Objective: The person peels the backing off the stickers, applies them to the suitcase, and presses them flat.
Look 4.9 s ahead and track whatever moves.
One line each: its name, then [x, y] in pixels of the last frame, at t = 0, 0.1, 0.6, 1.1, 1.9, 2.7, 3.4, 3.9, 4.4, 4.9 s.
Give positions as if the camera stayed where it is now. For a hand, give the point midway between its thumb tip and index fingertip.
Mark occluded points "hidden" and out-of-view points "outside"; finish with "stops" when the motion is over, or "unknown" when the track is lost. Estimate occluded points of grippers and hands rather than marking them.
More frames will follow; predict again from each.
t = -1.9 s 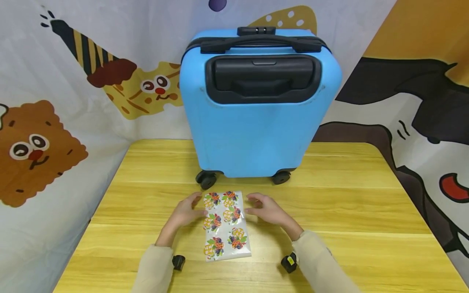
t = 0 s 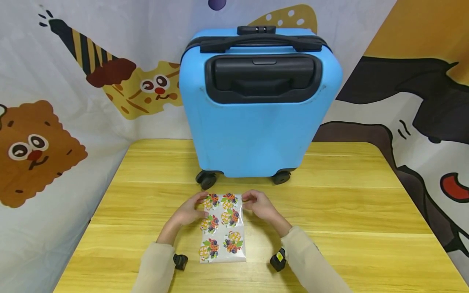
colorful fruit sticker: [210, 202] [210, 202] [210, 202] [210, 201] [211, 201] [211, 202] [211, 202] [211, 195] [220, 198] [223, 200]
left hand: [208, 203] [208, 204] [207, 203] [208, 202] [206, 201] [206, 201] [206, 199] [206, 190] [215, 194] [220, 194]
right hand: [244, 203] [244, 204] [243, 204] [242, 204] [243, 206] [243, 207] [243, 206] [246, 197] [239, 194] [230, 195]

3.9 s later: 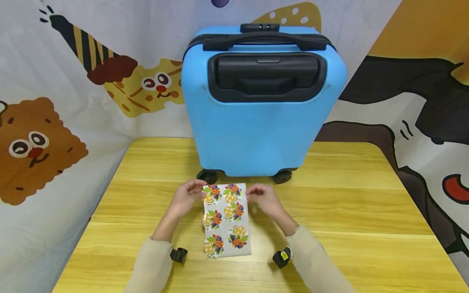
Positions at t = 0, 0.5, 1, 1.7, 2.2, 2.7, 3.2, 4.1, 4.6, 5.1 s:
colorful fruit sticker: [213, 195] [221, 198] [224, 200] [224, 199] [230, 193] [240, 193] [240, 191] [234, 186] [230, 168] [225, 146]
colorful fruit sticker: [232, 193] [239, 199] [240, 201] [241, 205] [236, 185] [225, 192] stops
left hand: [207, 189] [217, 193] [221, 193] [220, 191] [210, 185] [200, 188] [200, 189] [226, 188] [222, 168] [215, 147]
right hand: [248, 197] [240, 194] [231, 194] [233, 196] [238, 195] [250, 194] [250, 193] [243, 186] [240, 168] [235, 145]

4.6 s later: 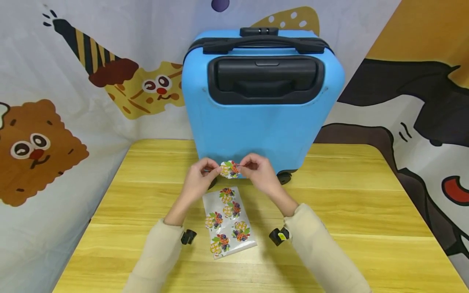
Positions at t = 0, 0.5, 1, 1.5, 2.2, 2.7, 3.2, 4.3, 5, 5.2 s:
colorful fruit sticker: [229, 169] [225, 148] [221, 135] [220, 127] [221, 123] stops
left hand: [221, 169] [215, 148] [210, 135] [208, 126] [209, 121] stops
right hand: [240, 169] [235, 146] [232, 133] [232, 124] [233, 119] [232, 119] [232, 118] [231, 119] [243, 123] [235, 125]

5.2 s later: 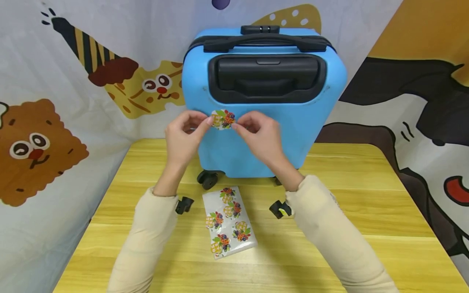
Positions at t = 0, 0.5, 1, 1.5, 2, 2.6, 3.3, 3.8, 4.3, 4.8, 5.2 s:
right hand: [236, 125] [224, 112] [220, 123] [221, 132] [221, 128] [230, 119] [230, 126] [224, 132] [233, 129] [234, 131] [238, 138]

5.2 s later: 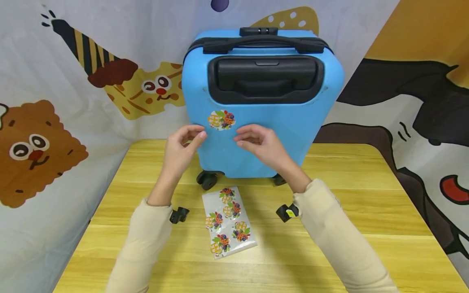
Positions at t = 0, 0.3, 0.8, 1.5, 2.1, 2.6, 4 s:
left hand: [206, 132] [204, 147] [200, 174] [201, 197] [203, 199] stops
right hand: [238, 139] [240, 156] [243, 181] [243, 199] stops

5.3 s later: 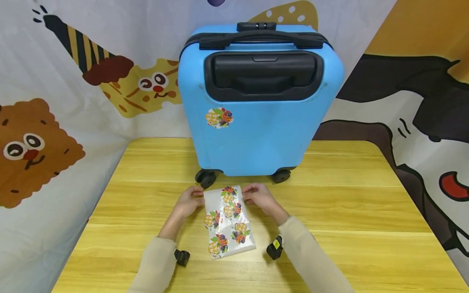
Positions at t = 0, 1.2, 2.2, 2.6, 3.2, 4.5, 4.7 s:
white sheet of fruit stickers: [227, 221] [226, 211] [227, 212] [226, 210] [225, 212] stops
colorful fruit sticker: [229, 195] [232, 186] [234, 187] [235, 188] stops
left hand: [204, 196] [205, 186] [208, 186] [209, 186] [209, 187] [205, 187] [205, 187]
right hand: [244, 195] [246, 187] [241, 182] [242, 183] [241, 186] [245, 189] [246, 189]

